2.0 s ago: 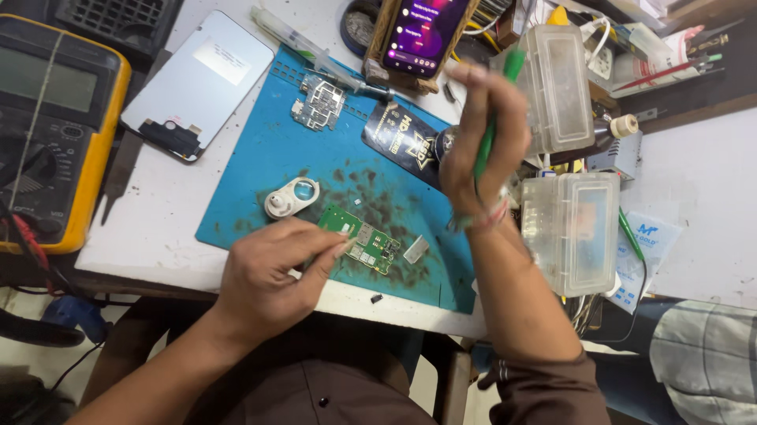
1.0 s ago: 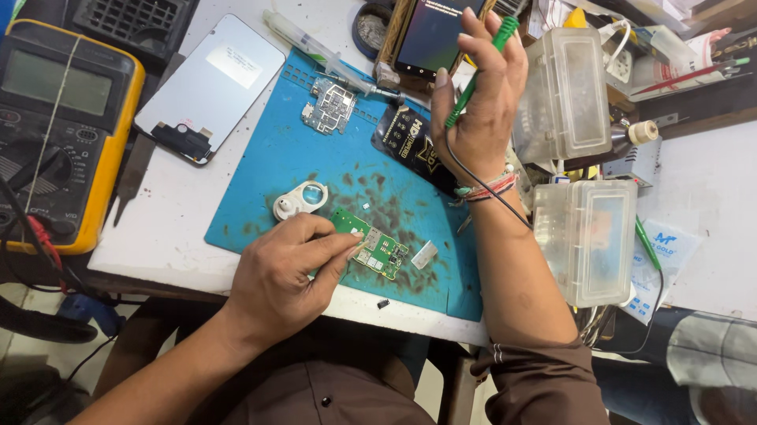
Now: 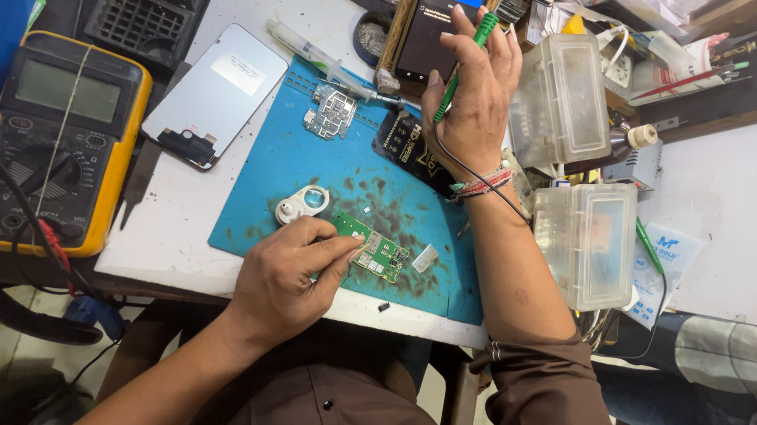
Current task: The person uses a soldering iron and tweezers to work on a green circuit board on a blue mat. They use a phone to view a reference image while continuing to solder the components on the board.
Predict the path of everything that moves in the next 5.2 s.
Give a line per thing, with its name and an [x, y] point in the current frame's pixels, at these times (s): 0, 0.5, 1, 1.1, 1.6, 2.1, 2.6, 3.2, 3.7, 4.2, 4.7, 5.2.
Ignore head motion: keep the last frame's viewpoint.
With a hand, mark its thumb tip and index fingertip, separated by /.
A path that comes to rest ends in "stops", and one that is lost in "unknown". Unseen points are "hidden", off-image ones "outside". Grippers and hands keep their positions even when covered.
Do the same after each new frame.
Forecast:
green soldering iron: [478, 42] [493, 56] [488, 74] [488, 72] [499, 38] [465, 31] [501, 37] [454, 29] [486, 54] [486, 34] [461, 30] [504, 87]
right hand: [440, 79]/[448, 38] [450, 92]/[462, 53] [446, 108]/[456, 72] [445, 110]/[455, 70] [446, 74]/[468, 34] [446, 31]/outside [455, 69]/[473, 27] [432, 72]/[426, 30] [454, 89]/[454, 56] [449, 74]/[458, 29] [436, 77]/[431, 32] [462, 109]/[469, 93]

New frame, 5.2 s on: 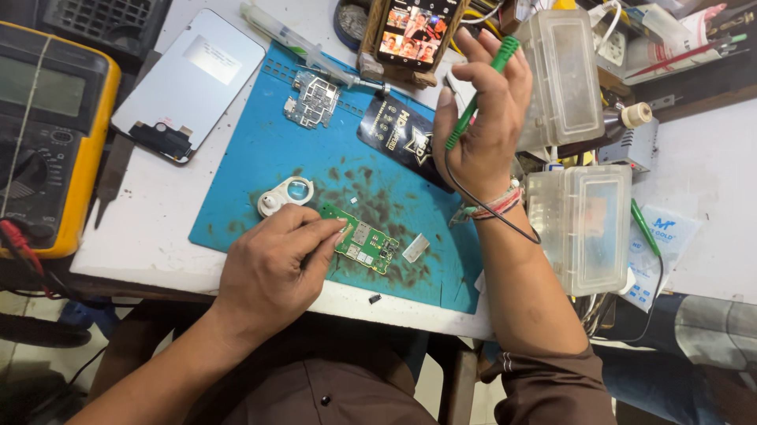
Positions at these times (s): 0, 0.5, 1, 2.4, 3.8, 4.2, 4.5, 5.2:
green soldering iron: [497, 64] [446, 12] [440, 13] [413, 231] [459, 217] [447, 268] [438, 283] [433, 277]
green circuit board: [360, 238] [360, 238] [360, 238] [358, 226] [347, 202] [351, 193] [355, 189] [352, 185]
left hand: [337, 237]/[341, 222] [335, 240]/[340, 223] [336, 239]/[338, 224] [366, 255]/[371, 243] [352, 259]/[356, 241] [374, 249]/[381, 227] [372, 243]/[382, 220] [371, 241]/[379, 218]
right hand: [453, 89]/[459, 71] [414, 50]/[414, 15] [412, 49]/[410, 12] [387, 250]/[401, 231] [463, 247]/[463, 199] [445, 271]/[446, 255] [430, 284]/[437, 272] [424, 277]/[430, 264]

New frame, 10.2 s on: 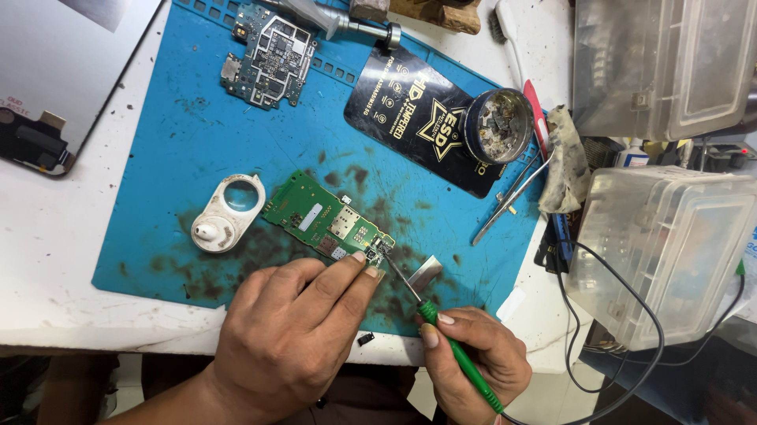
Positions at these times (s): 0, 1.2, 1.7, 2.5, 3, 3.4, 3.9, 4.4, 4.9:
left hand: [356, 301]/[370, 263] [361, 299]/[369, 270] [362, 299]/[366, 271] [350, 292]/[357, 271] stops

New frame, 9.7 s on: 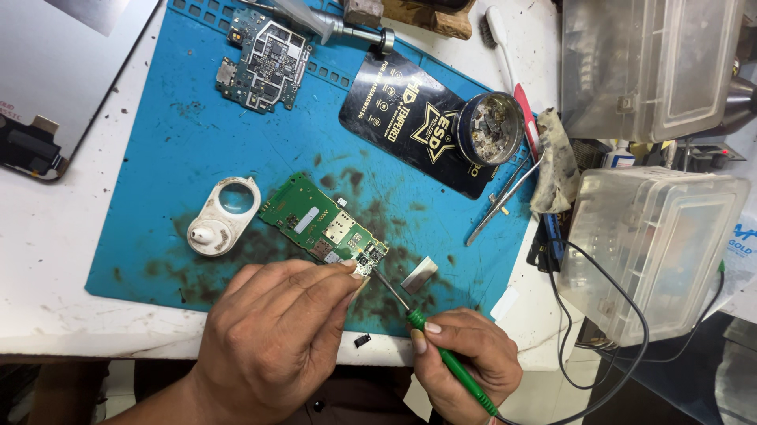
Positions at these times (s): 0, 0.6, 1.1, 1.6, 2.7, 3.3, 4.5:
green soldering iron: [432, 338] [432, 338] [461, 318] [409, 361] outside outside outside
green circuit board: [323, 224] [322, 225] [332, 231] [352, 259] [377, 243] stops
left hand: [345, 293]/[352, 272] [344, 293]/[350, 272] [322, 301]/[319, 284] [274, 301]/[301, 287] [323, 298]/[309, 267] [329, 295]/[309, 257] [331, 300]/[313, 265]
right hand: [419, 336]/[429, 325] [420, 337]/[430, 327] [445, 315]/[441, 293] [369, 372]/[398, 335] outside outside outside

